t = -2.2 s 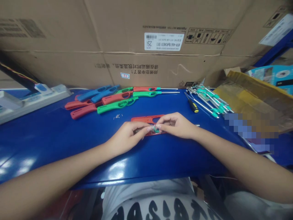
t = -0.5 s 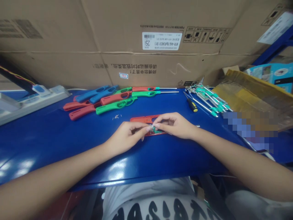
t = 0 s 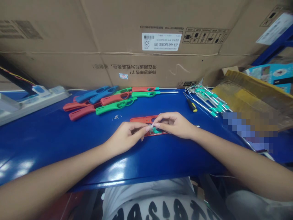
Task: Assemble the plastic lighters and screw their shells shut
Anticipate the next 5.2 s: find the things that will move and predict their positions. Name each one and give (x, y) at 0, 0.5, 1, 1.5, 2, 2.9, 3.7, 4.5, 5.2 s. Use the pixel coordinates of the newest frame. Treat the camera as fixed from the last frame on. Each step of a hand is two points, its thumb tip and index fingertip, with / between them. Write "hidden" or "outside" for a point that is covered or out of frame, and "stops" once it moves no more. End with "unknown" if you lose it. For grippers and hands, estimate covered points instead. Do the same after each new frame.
left hand: (151, 129)/(151, 135) (152, 130)/(153, 134) (147, 131)/(145, 132) (145, 135)/(144, 134) (144, 134)/(147, 135) (141, 134)/(143, 135) (143, 134)/(144, 133) (144, 135)/(146, 137) (146, 135)/(154, 134)
right hand: (154, 126)/(153, 126) (154, 128)/(155, 128) (155, 123)/(155, 125) (156, 123)/(155, 125) (156, 135)/(147, 132) (159, 143)/(147, 133) (160, 134)/(158, 133) (161, 132)/(160, 133) (163, 130)/(160, 131)

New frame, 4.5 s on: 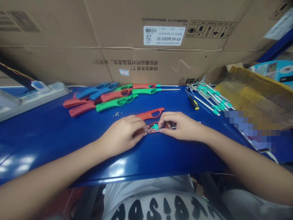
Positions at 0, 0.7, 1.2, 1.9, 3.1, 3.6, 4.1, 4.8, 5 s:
red lighter shell half: (148, 116) (148, 116) (151, 114) (152, 120) (153, 123) (153, 124) (152, 126) stops
left hand: (145, 132)/(147, 134) (146, 132)/(155, 131) (146, 131)/(155, 130) (143, 125)/(148, 117) (146, 126)/(145, 126) (148, 130)/(147, 123) (145, 133)/(145, 127) (143, 133)/(144, 127) (141, 132)/(144, 126)
right hand: (162, 130)/(161, 130) (164, 128)/(161, 129) (166, 115)/(166, 116) (160, 125)/(155, 117) (161, 131)/(155, 122) (158, 128)/(155, 120) (158, 131)/(155, 123) stops

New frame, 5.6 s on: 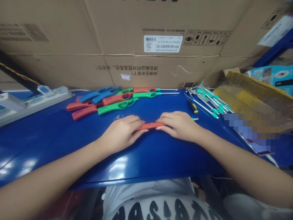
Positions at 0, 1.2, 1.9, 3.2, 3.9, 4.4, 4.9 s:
left hand: (147, 131)/(147, 126) (148, 133)/(148, 125) (145, 128)/(144, 121) (143, 126)/(144, 121) (147, 134)/(138, 139) (145, 130)/(146, 121) (140, 134)/(145, 126)
right hand: (157, 128)/(158, 125) (159, 131)/(152, 125) (165, 123)/(165, 124) (164, 123)/(159, 117) (165, 126)/(162, 127) (167, 124)/(170, 122) (190, 106)/(191, 103)

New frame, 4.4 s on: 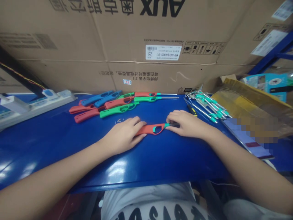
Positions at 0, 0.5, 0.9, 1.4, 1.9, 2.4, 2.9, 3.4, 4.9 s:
red lighter body with metal nozzle: (152, 130) (154, 130) (153, 134) (160, 133) (164, 135) stops
red lighter shell half: (150, 129) (152, 130) (152, 133) (158, 133) (163, 134) stops
black and yellow screwdriver: (191, 109) (189, 106) (146, 122) (152, 106) (173, 106) (169, 111) (169, 112) (168, 113) (171, 116)
tiny metal screw: hidden hidden hidden (132, 110) (151, 126) (148, 132) (150, 133) (150, 135) (153, 143)
left hand: (145, 133)/(147, 125) (141, 138)/(146, 129) (145, 142)/(148, 136) (150, 142)/(154, 133) (153, 142)/(158, 129) (151, 134)/(151, 134) (151, 135)/(152, 136) (152, 139)/(153, 138) (155, 147)/(157, 146)
right hand: (167, 128)/(170, 126) (189, 110)/(191, 107) (151, 122)/(143, 120) (157, 104)/(152, 104) (175, 89)/(174, 101) (170, 94)/(169, 106) (170, 93)/(170, 107) (167, 96)/(168, 110) (168, 103)/(170, 113)

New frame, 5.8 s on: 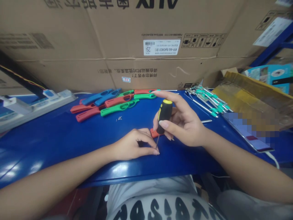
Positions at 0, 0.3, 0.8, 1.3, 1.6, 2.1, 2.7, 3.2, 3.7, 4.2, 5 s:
red lighter body with metal nozzle: (155, 133) (155, 133) (155, 133) (162, 131) stops
red lighter shell half: (154, 132) (154, 132) (154, 132) (161, 131) stops
black and yellow screwdriver: (163, 119) (164, 117) (170, 106) (165, 110) (164, 111) (168, 113) (163, 113) (162, 112) (160, 113) stops
tiny metal screw: (156, 149) (156, 149) (154, 130) hidden hidden hidden hidden hidden hidden hidden hidden
left hand: (159, 155)/(159, 155) (158, 154)/(159, 155) (154, 142)/(157, 124) (154, 139)/(158, 126) (154, 140)/(157, 127) (155, 142)/(159, 132) stops
right hand: (160, 126)/(154, 94) (161, 123)/(158, 96) (163, 111)/(170, 90) (159, 118)/(163, 97) (158, 119)/(160, 99) (155, 119)/(159, 100) (160, 117)/(155, 98) (164, 112)/(154, 98) (161, 116)/(151, 97) (161, 119)/(151, 101) (162, 114)/(152, 100)

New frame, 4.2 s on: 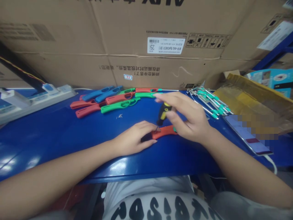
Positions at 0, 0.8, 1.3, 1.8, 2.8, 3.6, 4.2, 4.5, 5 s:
red lighter body with metal nozzle: (166, 131) (166, 132) (166, 132) (165, 133) (165, 132) (165, 132) (165, 132) (164, 134) (156, 130)
red lighter shell half: (164, 131) (164, 131) (164, 131) (163, 132) (163, 131) (163, 132) (164, 132) (163, 133) (154, 129)
black and yellow screwdriver: (163, 114) (163, 113) (162, 115) (159, 114) (161, 111) (160, 115) (162, 114) (159, 113) (183, 89)
left hand: (157, 142)/(161, 133) (157, 141)/(160, 132) (156, 140)/(159, 132) (157, 140)/(160, 131) (157, 141)/(160, 132) (158, 141)/(160, 132) (158, 141)/(161, 132) (157, 140)/(161, 133) (141, 134)/(149, 123)
right hand: (164, 118)/(154, 100) (165, 113)/(155, 98) (162, 118)/(153, 102) (163, 115)/(149, 99) (169, 106)/(153, 93) (163, 114)/(150, 101) (160, 113)/(152, 98) (159, 118)/(150, 102) (175, 96)/(177, 89)

